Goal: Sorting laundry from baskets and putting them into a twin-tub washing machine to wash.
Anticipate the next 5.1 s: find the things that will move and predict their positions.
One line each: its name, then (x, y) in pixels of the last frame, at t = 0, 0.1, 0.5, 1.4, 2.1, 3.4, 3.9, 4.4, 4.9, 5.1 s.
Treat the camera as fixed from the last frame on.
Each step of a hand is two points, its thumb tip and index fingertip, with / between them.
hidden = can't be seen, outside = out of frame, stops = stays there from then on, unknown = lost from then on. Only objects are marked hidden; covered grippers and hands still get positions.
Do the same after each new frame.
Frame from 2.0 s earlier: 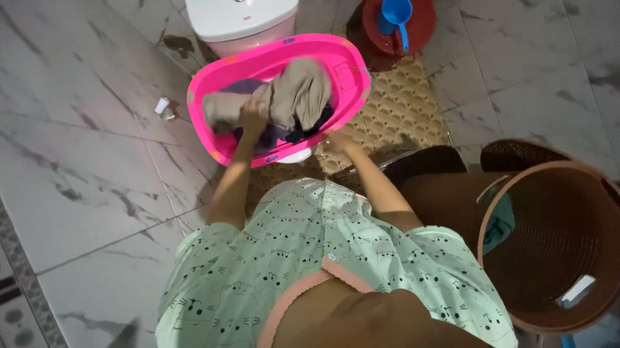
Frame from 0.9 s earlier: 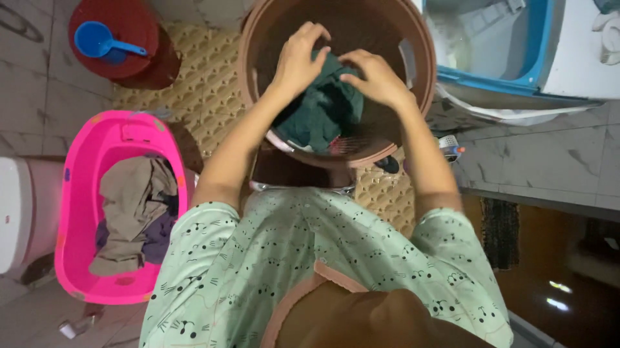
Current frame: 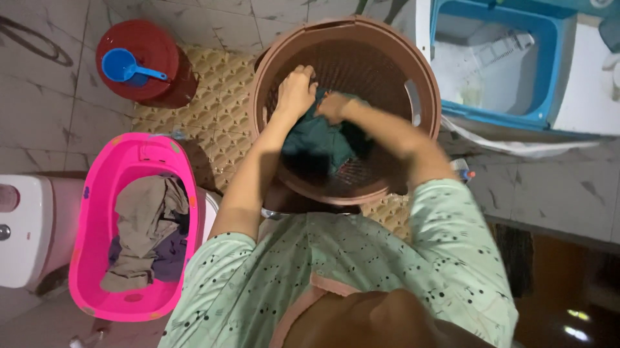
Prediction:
dark green printed sweatshirt: (322, 137) (323, 137) (364, 114) (350, 86) (359, 94) (346, 106) (357, 110) (346, 112) (340, 116) (356, 110)
left hand: (315, 85)/(311, 75) (318, 86)/(315, 75) (360, 83)/(355, 41) (340, 67)/(346, 42) (351, 99)/(335, 78) (343, 80)/(355, 80) (336, 89)/(336, 85) (337, 93)/(344, 84) (345, 121)/(353, 97) (336, 104)/(335, 78)
right hand: (333, 123)/(317, 116) (339, 109)/(328, 105) (410, 80)/(406, 84) (383, 128)/(398, 90) (413, 60)/(426, 29) (369, 119)/(408, 68) (405, 100)/(405, 88) (400, 88)/(420, 72) (380, 107)/(377, 105) (433, 86)/(427, 78)

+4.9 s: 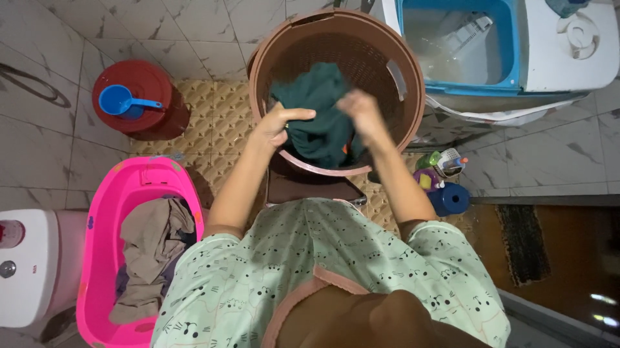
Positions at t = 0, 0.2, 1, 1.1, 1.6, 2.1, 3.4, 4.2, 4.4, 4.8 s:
dark green printed sweatshirt: (316, 114) (329, 104) (322, 120) (320, 118) (329, 110) (319, 117) (333, 121) (317, 122) (325, 130) (325, 118)
left hand: (312, 115)/(316, 92) (301, 101)/(297, 79) (315, 99)/(320, 84) (313, 94)/(316, 80) (334, 111)/(309, 90) (313, 99)/(318, 97) (326, 120)/(322, 114) (329, 106)/(318, 115) (326, 110)/(313, 123) (300, 94)/(305, 110)
right hand: (349, 97)/(347, 95) (390, 63)/(382, 57) (331, 122)/(328, 111) (340, 120)/(336, 114) (353, 89)/(347, 78) (343, 101)/(352, 91) (347, 111)/(344, 97) (328, 128)/(328, 121) (336, 135)/(337, 136) (347, 94)/(339, 89)

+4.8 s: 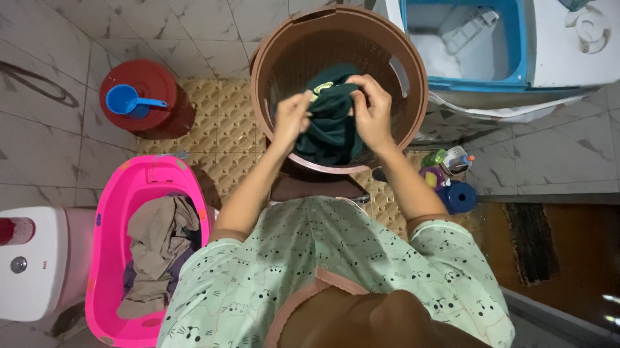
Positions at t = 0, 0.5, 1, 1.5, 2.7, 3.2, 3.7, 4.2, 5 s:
dark green printed sweatshirt: (329, 116) (324, 119) (327, 120) (332, 117) (333, 108) (332, 120) (347, 115) (350, 108) (324, 128)
left hand: (304, 92)/(309, 108) (316, 108)/(317, 100) (301, 92)/(309, 90) (327, 113)/(315, 106) (322, 117)/(300, 97) (327, 129)/(320, 93) (336, 141)/(325, 107) (337, 123)/(318, 94) (324, 119)/(324, 108)
right hand: (352, 93)/(343, 87) (326, 119)/(347, 99) (351, 103)/(335, 98) (362, 96)/(352, 88) (359, 92)/(362, 93) (356, 122)/(348, 108) (394, 94)/(388, 85) (402, 90)/(400, 80) (331, 126)/(340, 106)

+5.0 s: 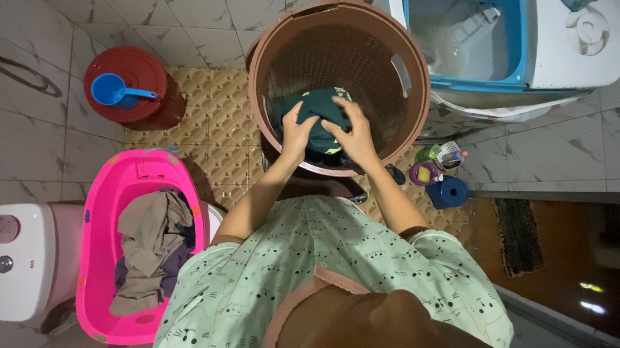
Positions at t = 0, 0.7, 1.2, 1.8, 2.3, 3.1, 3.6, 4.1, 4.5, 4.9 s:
dark green printed sweatshirt: (318, 124) (320, 123) (314, 121) (364, 102) (321, 84) (319, 119) (375, 89) (324, 103) (327, 88) (339, 112)
left hand: (318, 115)/(319, 103) (313, 110)/(317, 103) (302, 102)/(307, 92) (298, 113)/(284, 106) (295, 68)/(286, 49) (284, 123)/(302, 103) (342, 68)/(342, 29) (318, 66)/(314, 42) (310, 74)/(288, 47) (325, 103)/(322, 85)
right hand: (325, 122)/(335, 102) (339, 113)/(333, 103) (326, 130)/(333, 113) (537, 82)/(550, 59) (370, 52)/(373, 38) (342, 75)/(339, 74) (473, 26)/(484, 22) (329, 117)/(335, 67) (374, 79)/(370, 65) (370, 75)/(365, 67)

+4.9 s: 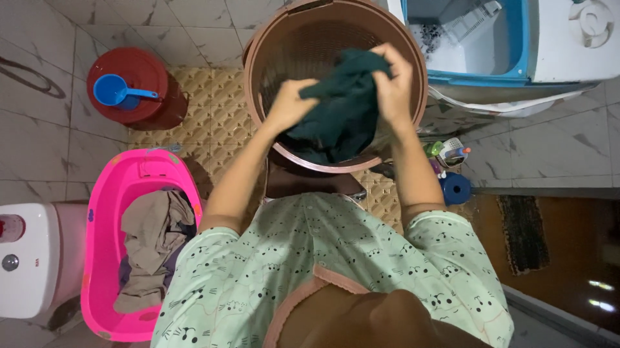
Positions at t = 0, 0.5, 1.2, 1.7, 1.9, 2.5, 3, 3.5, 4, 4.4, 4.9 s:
dark green printed sweatshirt: (339, 108) (324, 103) (324, 93) (313, 95) (314, 97) (318, 101) (331, 101) (326, 107) (314, 110) (319, 111) (326, 113)
left hand: (324, 99)/(321, 81) (324, 104)/(326, 95) (311, 79)/(311, 73) (310, 95)/(309, 101) (315, 99)/(311, 99) (292, 88)/(303, 84) (313, 98)/(296, 92) (313, 101)/(320, 94) (301, 90)/(319, 95) (298, 88)/(320, 97) (336, 112)/(328, 97)
right hand: (370, 69)/(364, 61) (324, 115)/(332, 109) (343, 90)/(342, 73) (320, 120)/(326, 99) (326, 115)/(326, 95) (346, 102)/(337, 89) (367, 84)/(357, 80) (357, 90)/(344, 90) (329, 109)/(338, 104) (353, 102)/(341, 98) (355, 96)/(350, 100)

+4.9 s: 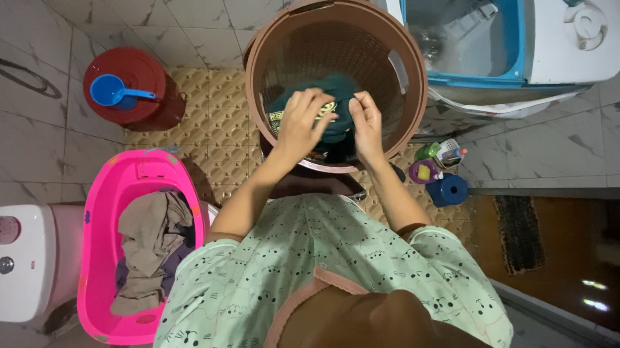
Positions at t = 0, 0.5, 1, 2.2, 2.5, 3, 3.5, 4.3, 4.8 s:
left hand: (335, 116)/(327, 100) (322, 111)/(321, 110) (327, 109)/(326, 108) (335, 108)/(326, 88) (318, 108)/(322, 104) (300, 99)/(308, 92) (301, 114)/(306, 98) (297, 92)/(319, 95) (292, 122)/(294, 102)
right hand: (353, 99)/(348, 103) (351, 111)/(352, 107) (339, 134)/(338, 112) (333, 111)/(335, 106) (323, 120)/(334, 114) (337, 110)/(332, 104) (346, 104)/(334, 106) (329, 124)/(334, 116) (418, 67)/(420, 69)

